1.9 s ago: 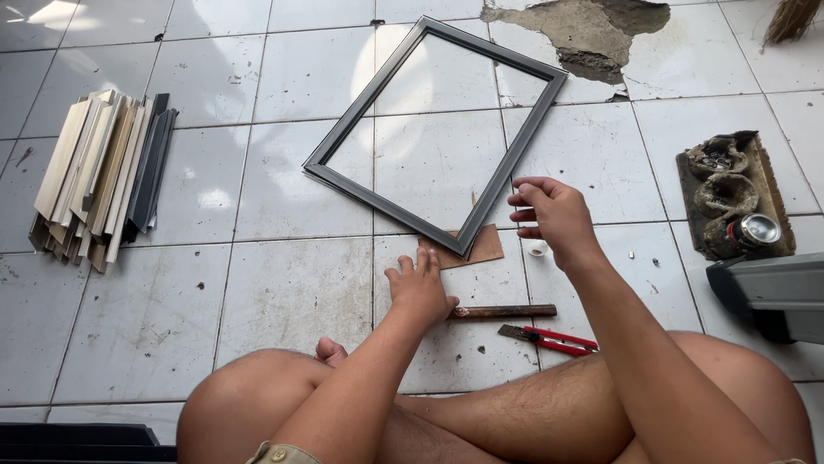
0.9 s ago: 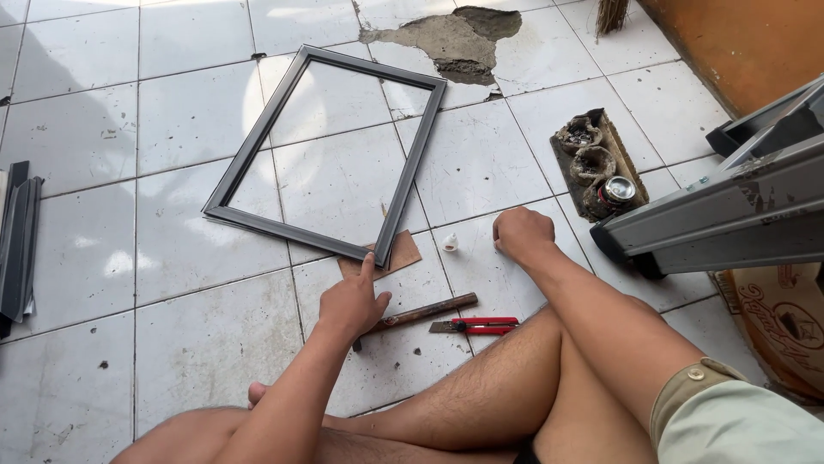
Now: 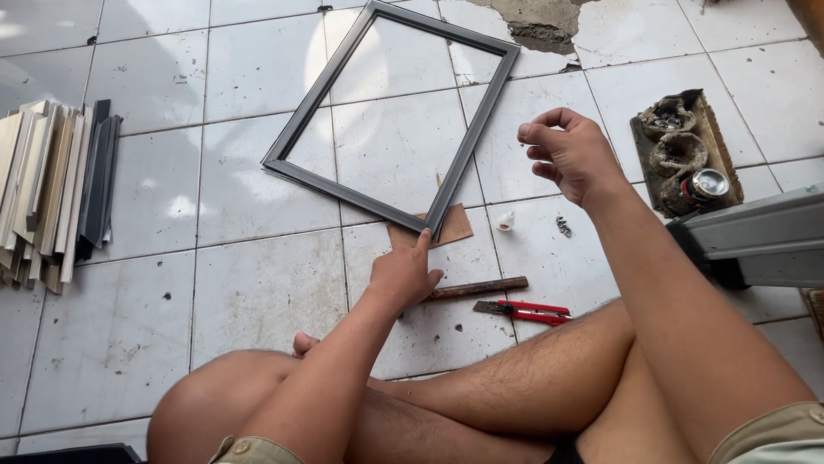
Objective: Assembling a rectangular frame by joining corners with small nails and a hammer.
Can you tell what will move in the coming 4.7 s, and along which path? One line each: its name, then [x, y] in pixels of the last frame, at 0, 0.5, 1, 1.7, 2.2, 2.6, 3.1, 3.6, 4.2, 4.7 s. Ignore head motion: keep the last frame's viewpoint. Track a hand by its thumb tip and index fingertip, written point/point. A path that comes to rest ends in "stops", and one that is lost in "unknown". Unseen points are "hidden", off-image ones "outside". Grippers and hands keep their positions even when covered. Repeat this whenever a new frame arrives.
small hammer with wooden handle: [466, 290] [466, 290] [466, 290] [466, 290] [451, 296] [491, 252] [489, 244] [484, 239] [485, 252] [483, 234]
small metal nail: [523, 143] [437, 200] [432, 217] [429, 216] hidden hidden hidden hidden hidden hidden
left hand: [435, 272]/[423, 234] [436, 269]/[426, 229] [437, 270]/[429, 232] [434, 272]/[428, 233] [398, 254]/[387, 248] [396, 260]/[390, 245] [428, 277]/[430, 241] [430, 275]/[430, 238] stops
right hand: [524, 133]/[535, 129] [442, 199]/[436, 191] [438, 215]/[428, 208] [435, 217]/[423, 190] [424, 307]/[426, 286] [446, 243]/[447, 223] [457, 230]/[446, 208] [446, 222]/[433, 197] [451, 232]/[442, 212] [450, 215]/[445, 191]

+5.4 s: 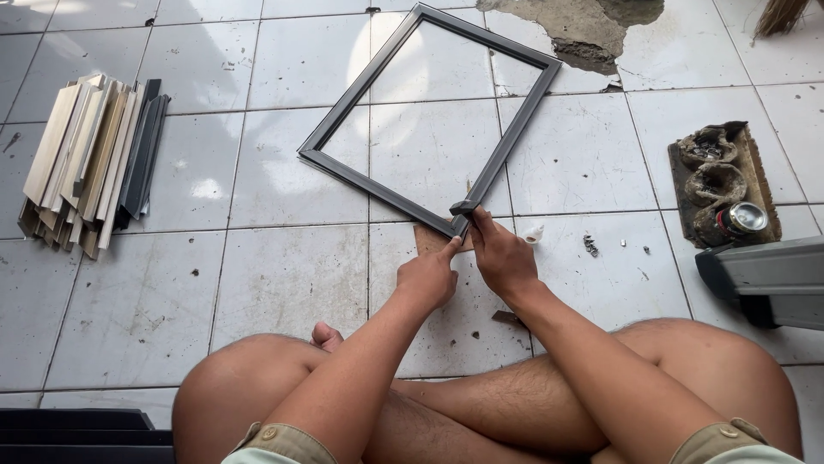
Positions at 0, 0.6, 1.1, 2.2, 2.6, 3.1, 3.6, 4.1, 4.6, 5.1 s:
small hammer with wooden handle: [503, 250] [500, 259] [500, 259] [510, 291] stops
small metal nail: hidden hidden hidden hidden hidden [593, 243] [603, 214] [471, 205] [458, 222] [458, 224]
left hand: [451, 273]/[452, 243] [451, 272]/[452, 244] [451, 273]/[452, 244] [451, 235]/[443, 257] [448, 240]/[443, 254] [448, 238]/[443, 249] [445, 239]/[442, 248] [449, 258]/[440, 230] stops
right hand: [475, 227]/[470, 206] [472, 234]/[466, 222] [470, 237]/[467, 223] [620, 240]/[617, 235] [617, 256]/[610, 251] [604, 245]/[607, 243] [609, 223]/[606, 213] [479, 210]/[471, 200] [466, 229]/[460, 223] [463, 230]/[459, 224]

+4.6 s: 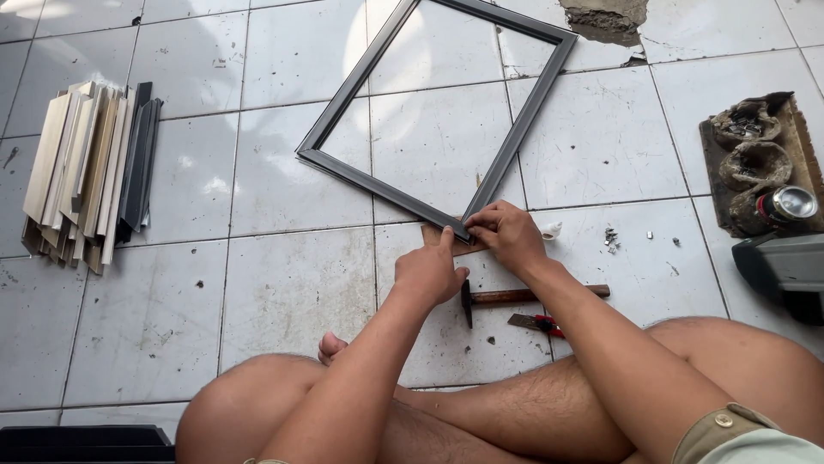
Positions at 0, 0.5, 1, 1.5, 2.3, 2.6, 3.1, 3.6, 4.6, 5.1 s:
small hammer with wooden handle: [523, 295] [523, 295] [523, 295] [523, 295] [529, 266] [530, 256] [527, 262] [525, 254] [522, 261] [519, 272]
left hand: [461, 270]/[444, 234] [459, 270]/[443, 233] [458, 271]/[443, 233] [458, 272]/[443, 234] [447, 278]/[435, 260] [466, 289]/[463, 248] [462, 286]/[463, 248] [461, 283]/[465, 248] stops
right hand: [474, 232]/[467, 227] [471, 233]/[466, 227] [471, 232]/[467, 227] [473, 228]/[468, 219] [497, 266]/[497, 263] [500, 248]/[495, 229] [496, 245]/[486, 221] [495, 238]/[488, 207] [493, 244]/[487, 215] [491, 253]/[481, 232]

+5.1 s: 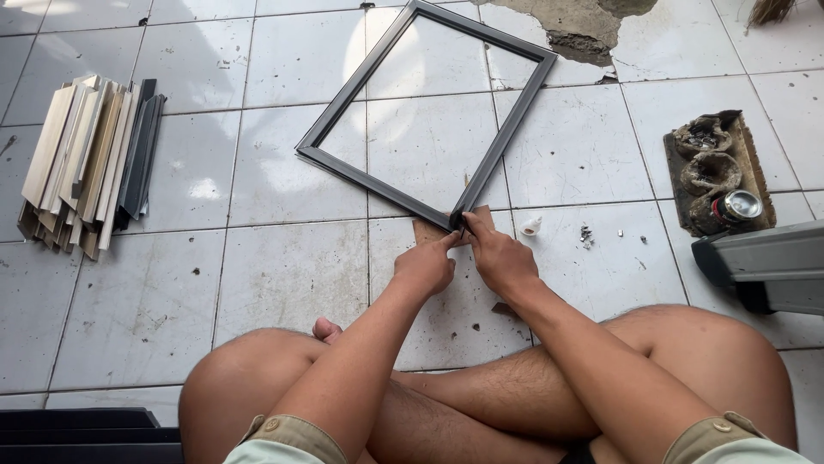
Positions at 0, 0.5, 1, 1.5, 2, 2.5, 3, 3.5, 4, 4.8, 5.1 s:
dark grey rectangular picture frame: [429, 112] [429, 112] [429, 112] [429, 112] [429, 112] [427, 109] [427, 113] [415, 140] [436, 122] [370, 118] [393, 117]
small hammer with wooden handle: [502, 255] [500, 256] [502, 252] [502, 248] [510, 251] [498, 292] stops
left hand: [449, 262]/[452, 238] [448, 260]/[452, 236] [449, 259]/[453, 238] [448, 259]/[454, 237] [451, 257]/[455, 238] [420, 232]/[439, 204] [443, 219]/[458, 199] [457, 220]/[450, 197] [343, 177]/[363, 150] [367, 173]/[388, 176] [398, 182]/[406, 188]
right hand: [477, 236]/[468, 217] [473, 237]/[464, 220] [475, 232]/[468, 212] [474, 229]/[469, 210] [484, 239]/[485, 233] [462, 290]/[463, 275] [496, 194]/[480, 210] [439, 260]/[429, 253] [538, 158]/[524, 150] [480, 205]/[463, 211] [470, 209]/[469, 216]

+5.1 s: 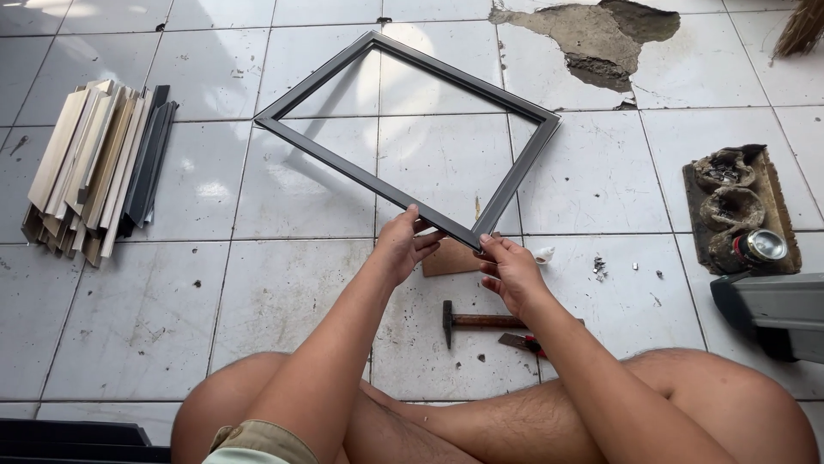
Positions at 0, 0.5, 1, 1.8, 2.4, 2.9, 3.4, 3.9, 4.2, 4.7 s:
small metal nail: hidden hidden hidden hidden hidden hidden [607, 277] [611, 255] [540, 211] [460, 236]
left hand: [412, 206]/[419, 210] [453, 270]/[441, 247] [452, 298]/[447, 263] [463, 302]/[463, 258] stops
right hand: [484, 238]/[482, 244] [483, 244]/[481, 246] [500, 243]/[494, 237] [622, 279]/[618, 276] [626, 278]/[621, 274] [620, 279]/[614, 276] [618, 280]/[613, 279] [624, 259]/[628, 262] [551, 219]/[548, 207] [472, 238]/[458, 229]

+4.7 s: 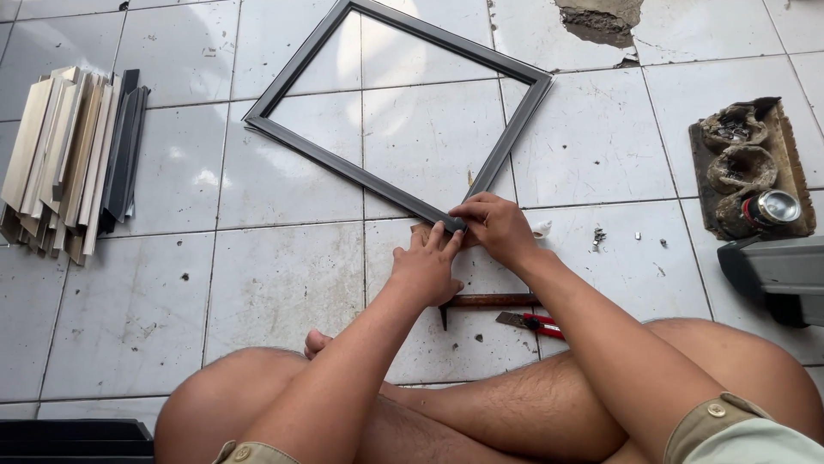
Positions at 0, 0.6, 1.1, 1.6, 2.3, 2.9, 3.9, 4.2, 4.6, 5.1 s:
small hammer with wooden handle: [501, 300] [501, 300] [505, 303] [528, 252] [522, 259] stops
left hand: [458, 284]/[455, 237] [461, 285]/[456, 238] [458, 274]/[454, 238] [447, 271]/[444, 243] [457, 279]/[457, 243] stops
right hand: [467, 219]/[452, 210] [467, 224]/[458, 190] [480, 310]/[478, 291] [504, 252]/[506, 235] [492, 244]/[480, 217] [488, 245]/[474, 215] stops

